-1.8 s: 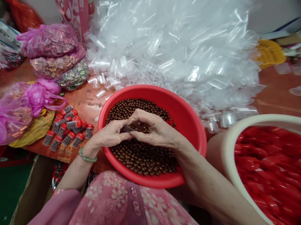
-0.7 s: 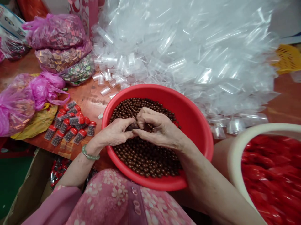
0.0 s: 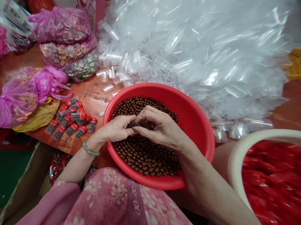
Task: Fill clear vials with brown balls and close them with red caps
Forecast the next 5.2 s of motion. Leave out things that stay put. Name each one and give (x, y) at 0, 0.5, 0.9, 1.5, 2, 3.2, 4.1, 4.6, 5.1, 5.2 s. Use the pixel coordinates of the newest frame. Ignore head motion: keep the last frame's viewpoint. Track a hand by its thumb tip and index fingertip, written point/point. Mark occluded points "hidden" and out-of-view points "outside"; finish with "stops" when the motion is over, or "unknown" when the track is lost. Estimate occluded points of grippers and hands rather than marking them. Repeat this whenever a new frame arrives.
clear plastic vial: (132, 124) (134, 126) (136, 126) (138, 130) (143, 133) (139, 136) stops
red cap: hidden hidden hidden (179, 127) (178, 127) (158, 143) (142, 129) stops
left hand: (139, 132)/(141, 130) (139, 133)/(136, 133) (143, 135)/(140, 133) (150, 145)/(147, 135) (152, 141)/(151, 135) (153, 148)/(151, 139) (160, 148)/(148, 146) (156, 145)/(143, 145) (152, 145)/(142, 147) (152, 146)/(141, 148)
right hand: (134, 128)/(139, 128) (135, 129)/(144, 130) (137, 133)/(149, 132) (189, 128)/(188, 129) (179, 138)/(175, 136) (151, 147)/(154, 142) (140, 129)/(144, 127) (143, 130)/(146, 127) stops

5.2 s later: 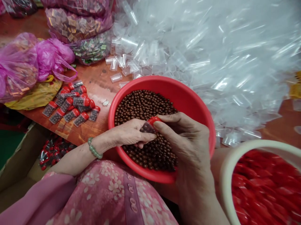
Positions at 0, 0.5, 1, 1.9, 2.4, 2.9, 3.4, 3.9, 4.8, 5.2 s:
clear plastic vial: (147, 128) (145, 128) (143, 125) (134, 136) (80, 90) hidden hidden hidden hidden hidden
red cap: (154, 121) (152, 122) (148, 118) (140, 127) (84, 85) hidden hidden hidden hidden hidden
bunch of empty clear vials: hidden hidden hidden hidden hidden hidden (160, 65) (165, 66) (216, 59) (166, 105)
left hand: (161, 139)/(149, 139) (162, 141)/(145, 141) (166, 135)/(146, 138) unknown
right hand: (154, 123)/(156, 120) (149, 127)/(153, 119) (135, 132)/(146, 112) (127, 135)/(138, 114) (168, 124)/(168, 117) (221, 99)/(218, 97) (181, 71)/(187, 69) (169, 74)/(180, 67) (233, 55)/(248, 34) (174, 103)/(180, 87)

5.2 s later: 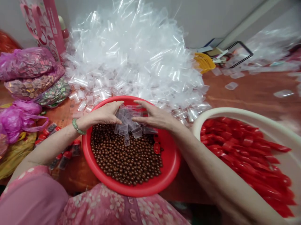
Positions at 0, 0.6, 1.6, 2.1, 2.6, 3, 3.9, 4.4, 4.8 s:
clear plastic vial: hidden hidden hidden hidden (88, 122) (109, 141) (111, 148) (109, 143) (113, 141)
clear plastic vial: hidden hidden hidden hidden hidden hidden (121, 150) (122, 148) (129, 148)
right hand: (131, 119)/(130, 104) (120, 136)/(114, 129) (120, 125)/(114, 121) (101, 137)/(98, 127) (100, 155)/(101, 148) (118, 158)/(116, 153) (120, 156)/(120, 147) (128, 150)/(121, 146) (134, 152)/(128, 146)

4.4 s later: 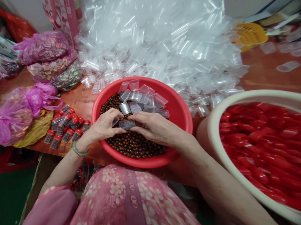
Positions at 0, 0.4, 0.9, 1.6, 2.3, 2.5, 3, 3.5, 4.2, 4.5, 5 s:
clear plastic vial: (116, 121) (120, 119) (121, 128) (126, 125) (131, 122) (131, 119) (126, 118) (128, 118) (122, 119) (116, 115) (121, 115)
clear plastic vial: (127, 125) (135, 127) (134, 129) (145, 131) (144, 126) (142, 126) (138, 127) (140, 123) (138, 127) stops
left hand: (125, 131)/(123, 121) (123, 125)/(126, 120) (125, 133)/(128, 128) (121, 117)/(120, 121) (130, 129)/(136, 123) (132, 128)/(139, 120) (129, 127)/(133, 118) (131, 125)/(138, 119) (127, 129)/(132, 117) (124, 121)/(127, 116) (128, 120)/(130, 114)
right hand: (133, 127)/(127, 124) (139, 131)/(134, 126) (137, 133)/(132, 128) (153, 125)/(147, 131) (142, 133)/(140, 126) (142, 132)/(137, 124) (138, 132)/(133, 125) (143, 129)/(136, 117) (130, 122)/(125, 116) (146, 120)/(141, 98) (169, 125)/(170, 126)

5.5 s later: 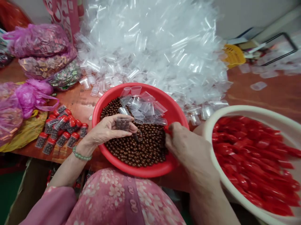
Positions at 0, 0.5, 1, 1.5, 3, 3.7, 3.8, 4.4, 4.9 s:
clear plastic vial: (123, 124) (119, 125) (116, 121) (117, 126) (122, 123) (121, 124) (121, 123) (120, 125) (117, 124)
red cap: (167, 129) (135, 135) (131, 133) (128, 128) (128, 117) (127, 117) (127, 115) (125, 119) (121, 119)
left hand: (133, 136)/(135, 121) (132, 137)/(132, 123) (129, 129)/(128, 121) (122, 115)/(129, 118) (131, 128)/(130, 128) (131, 127)/(129, 128) (130, 127)/(130, 127) (131, 128)/(128, 129) (130, 129)/(126, 129)
right hand: (171, 132)/(170, 133) (138, 135)/(140, 137) (136, 143)/(137, 132) (133, 131)/(125, 124) (131, 119)/(127, 113) (129, 117)/(129, 114) (129, 117)/(130, 114) (127, 122)/(124, 119) (115, 135)/(118, 114)

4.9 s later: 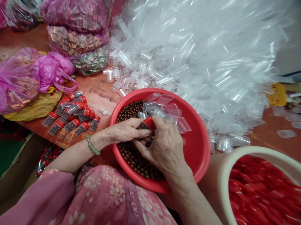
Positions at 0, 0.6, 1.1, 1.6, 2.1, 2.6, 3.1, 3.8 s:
clear plastic vial: (143, 127) (141, 129) (60, 125) (60, 140) stops
clear plastic vial: (151, 146) (151, 146) (151, 146) (154, 142) (154, 137) (147, 140) (147, 140) (135, 120)
red cap: (150, 123) (146, 125) (64, 117) (65, 126) (67, 134) stops
left hand: (162, 138)/(150, 135) (163, 141)/(151, 137) (73, 124)/(71, 115) (98, 124)/(97, 113) (147, 142)/(155, 128) (153, 150)/(163, 136) (154, 151)/(163, 141) (151, 126)/(148, 119)
right hand: (132, 137)/(147, 116) (134, 136)/(146, 117) (173, 147)/(173, 133) (155, 148)/(154, 137) (157, 143)/(157, 133) (158, 149)/(153, 136) (156, 149)/(162, 148) (168, 137)/(169, 140)

